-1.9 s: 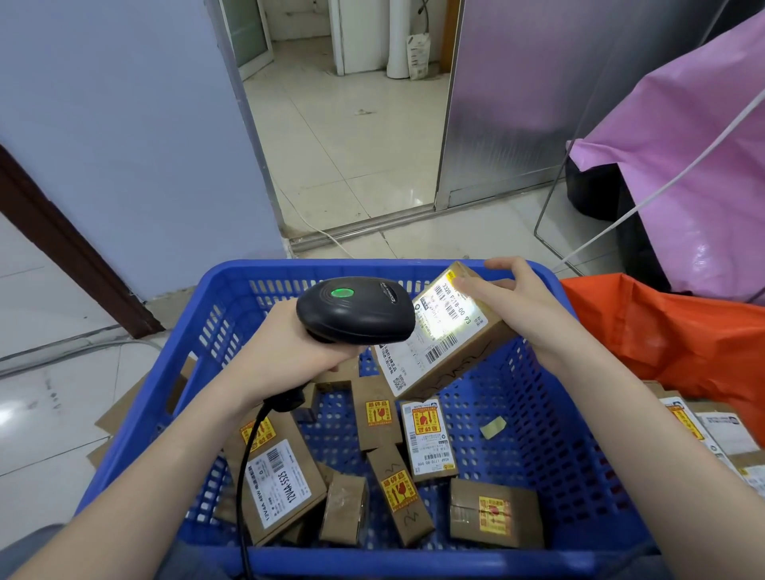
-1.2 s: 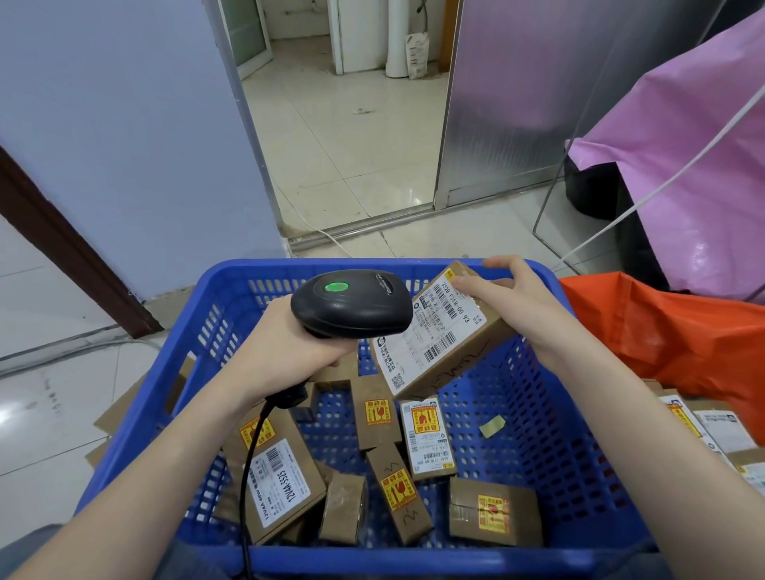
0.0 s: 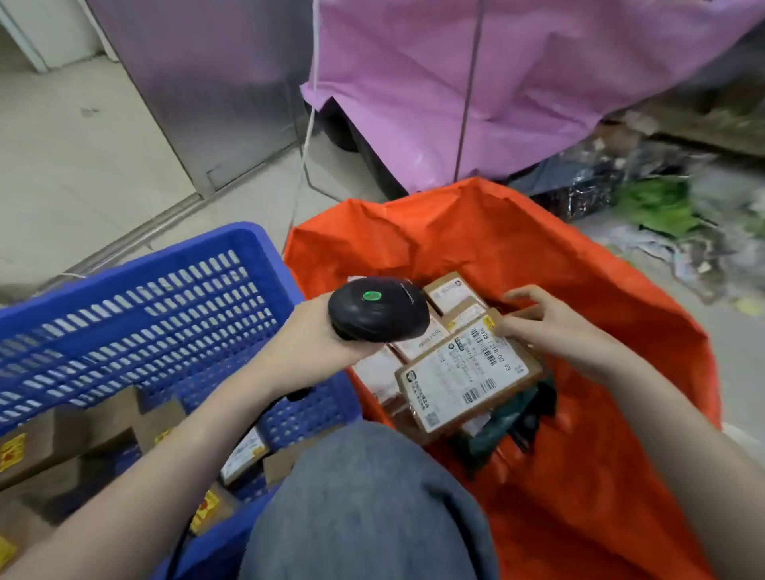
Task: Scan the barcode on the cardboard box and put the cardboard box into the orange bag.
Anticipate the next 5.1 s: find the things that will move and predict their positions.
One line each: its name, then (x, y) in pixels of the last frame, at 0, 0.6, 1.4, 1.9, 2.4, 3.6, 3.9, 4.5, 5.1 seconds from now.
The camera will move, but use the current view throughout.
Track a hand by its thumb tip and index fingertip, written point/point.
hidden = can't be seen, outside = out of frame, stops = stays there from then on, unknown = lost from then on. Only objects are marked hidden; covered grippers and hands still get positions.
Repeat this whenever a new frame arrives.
black barcode scanner: (377, 311) (420, 354) (388, 336) (224, 318) outside outside (22, 429) outside outside
cardboard box with large white label: (466, 374) (469, 460) (449, 470) hidden hidden hidden hidden hidden hidden
cardboard box with white label and fragile sticker: (243, 454) (243, 454) (243, 454) (243, 454) (243, 454) (243, 454) (240, 436) (198, 412) (18, 342)
left hand: (388, 341)/(383, 315) (426, 379)/(422, 361) (385, 359)/(378, 344) (227, 347)/(220, 329) outside outside/(7, 412) (44, 449)/(34, 444) outside outside
right hand: (482, 331)/(491, 302) (455, 462)/(448, 416) (412, 359)/(420, 364) (293, 294)/(290, 292) (7, 346)/(15, 337) (205, 422)/(204, 374) (209, 440)/(243, 401) (180, 411)/(197, 382) outside/(57, 289)

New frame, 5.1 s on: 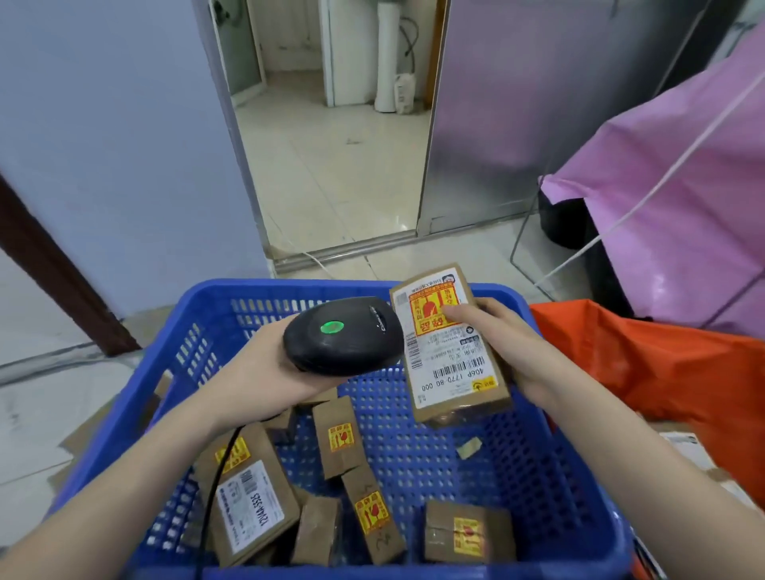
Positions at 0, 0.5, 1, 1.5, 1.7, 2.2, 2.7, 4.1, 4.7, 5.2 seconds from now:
black barcode scanner: (342, 338) (340, 333) (351, 337) (351, 336) (349, 337) (407, 333) (620, 364) (507, 307) (291, 330) (184, 383)
cardboard box with white label and fragile sticker: (448, 344) (456, 312) (454, 299) (457, 296) (457, 297) (548, 256) (751, 360) (578, 347) hidden hidden
left hand: (362, 374)/(359, 330) (358, 361)/(356, 328) (367, 361)/(363, 334) (371, 361)/(358, 343) (360, 362)/(357, 340) (418, 359)/(411, 345) (631, 383)/(611, 374) (514, 328)/(503, 329) (305, 358)/(304, 330) (201, 410)/(207, 383)
right hand: (438, 312)/(445, 307) (456, 298)/(478, 289) (443, 301)/(481, 288) (449, 298)/(485, 283) (449, 299)/(487, 284) (530, 259)/(569, 238) (739, 351)/outside (571, 308)/(586, 288) (370, 321)/(377, 291) (267, 419)/(282, 390)

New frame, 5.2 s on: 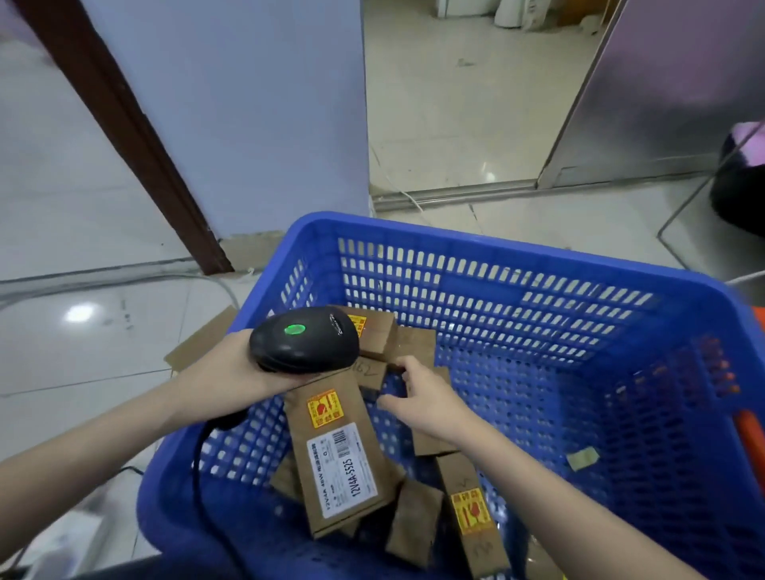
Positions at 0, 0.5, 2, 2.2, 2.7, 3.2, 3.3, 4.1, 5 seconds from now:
black barcode scanner: (302, 342) (308, 337) (581, 336) (595, 342) (596, 352) (604, 347) (615, 343) outside outside
flat cardboard box labeled 12V4A-5525: (336, 448) (337, 454) (714, 378) (713, 382) (710, 382) (761, 371) outside outside outside
left hand: (318, 378)/(328, 347) (322, 368)/(313, 362) (605, 382)/(603, 337) (611, 387)/(623, 342) (600, 393)/(634, 350) (611, 386)/(630, 356) (625, 384)/(637, 355) outside outside
right hand: (377, 391)/(391, 357) (347, 441)/(360, 409) (725, 333)/(732, 314) (726, 336)/(731, 314) (721, 332)/(724, 313) (764, 320)/outside outside outside outside

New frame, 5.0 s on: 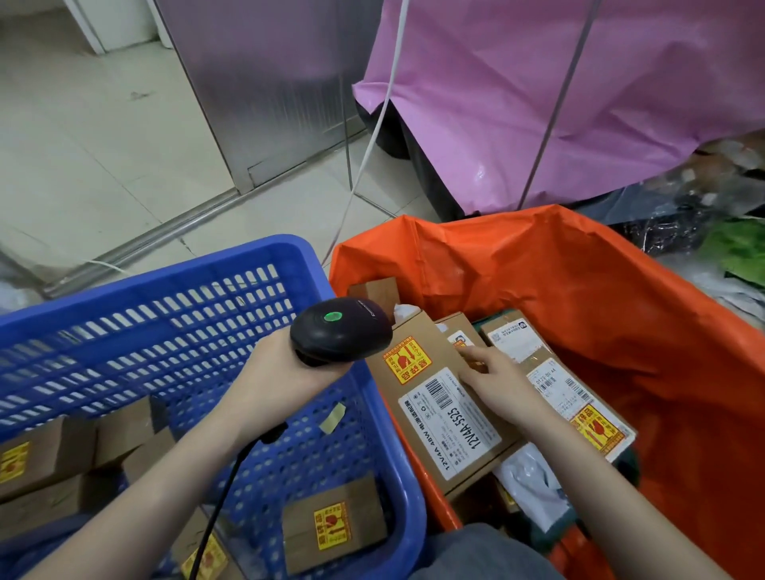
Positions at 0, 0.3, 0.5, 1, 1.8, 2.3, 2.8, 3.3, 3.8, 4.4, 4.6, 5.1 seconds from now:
black barcode scanner: (339, 332) (276, 328) (161, 356) outside outside outside outside outside outside outside outside outside
flat cardboard box labeled 12V4A-5525: (438, 404) (420, 384) stops
taped cardboard box with several fragile stickers: outside outside outside outside outside outside (70, 553) (32, 360) outside (61, 360) (92, 357) (86, 363)
left hand: (349, 356)/(334, 351) (293, 361)/(281, 352) (191, 394)/(174, 372) outside outside outside outside outside outside outside outside outside
right hand: (454, 365)/(438, 345) (408, 317)/(410, 280) (298, 319)/(294, 274) (41, 401)/(47, 343) outside/(62, 513) outside/(139, 550) (30, 536)/(77, 490) (26, 430)/(89, 351) outside (12, 402)/(102, 349) (66, 386)/(132, 339) (53, 404)/(122, 342)

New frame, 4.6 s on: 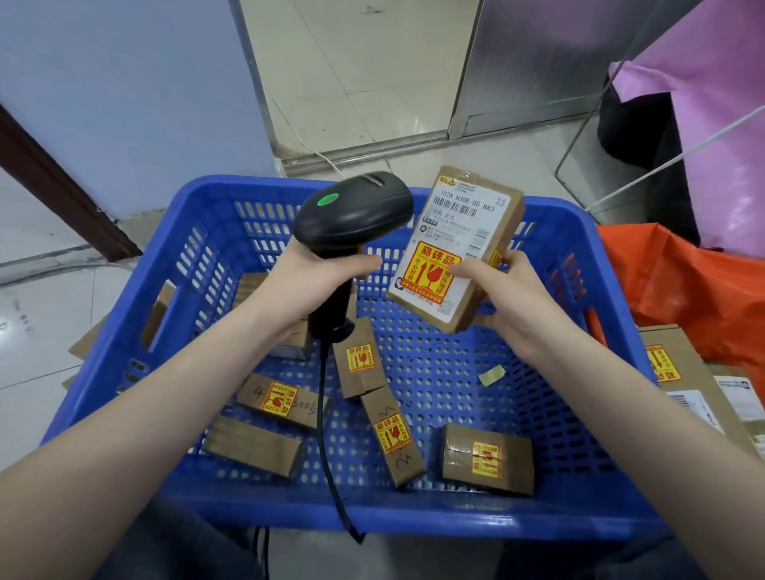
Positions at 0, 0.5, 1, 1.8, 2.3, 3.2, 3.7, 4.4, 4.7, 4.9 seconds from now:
black barcode scanner: (351, 221) (366, 235) (369, 238) (384, 239) (564, 263) outside outside outside outside outside
taped cardboard box with several fragile stickers: (457, 249) (457, 252) (456, 254) (468, 251) outside outside outside outside stops
left hand: (380, 257)/(373, 253) (397, 263)/(387, 253) (393, 266)/(391, 241) (411, 273)/(408, 246) (587, 302)/(584, 271) outside outside outside outside outside
right hand: (448, 264)/(476, 247) (437, 274)/(476, 246) (434, 276)/(474, 249) (454, 263)/(491, 244) outside outside outside outside outside outside

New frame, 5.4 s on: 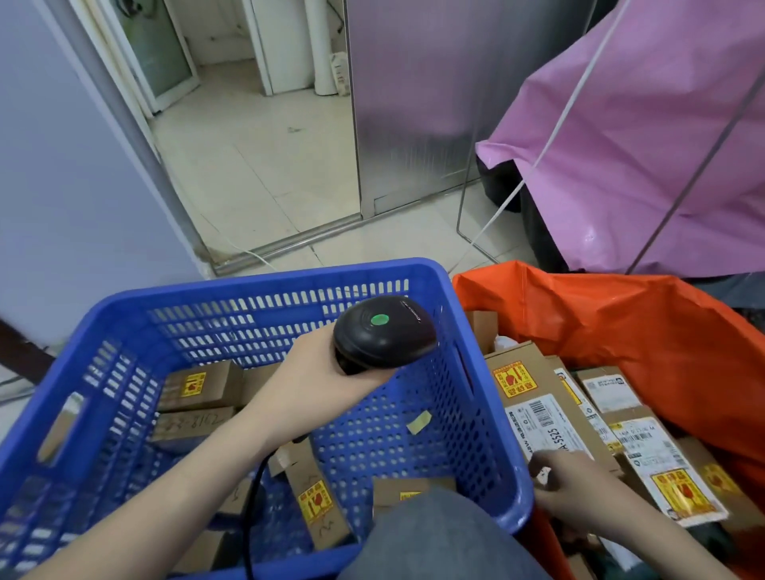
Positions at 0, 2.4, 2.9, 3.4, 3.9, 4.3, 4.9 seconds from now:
black barcode scanner: (382, 335) hidden hidden hidden (466, 421) (476, 447) (419, 399)
large orange bag: (622, 407) hidden hidden hidden (652, 504) (647, 503) (639, 472)

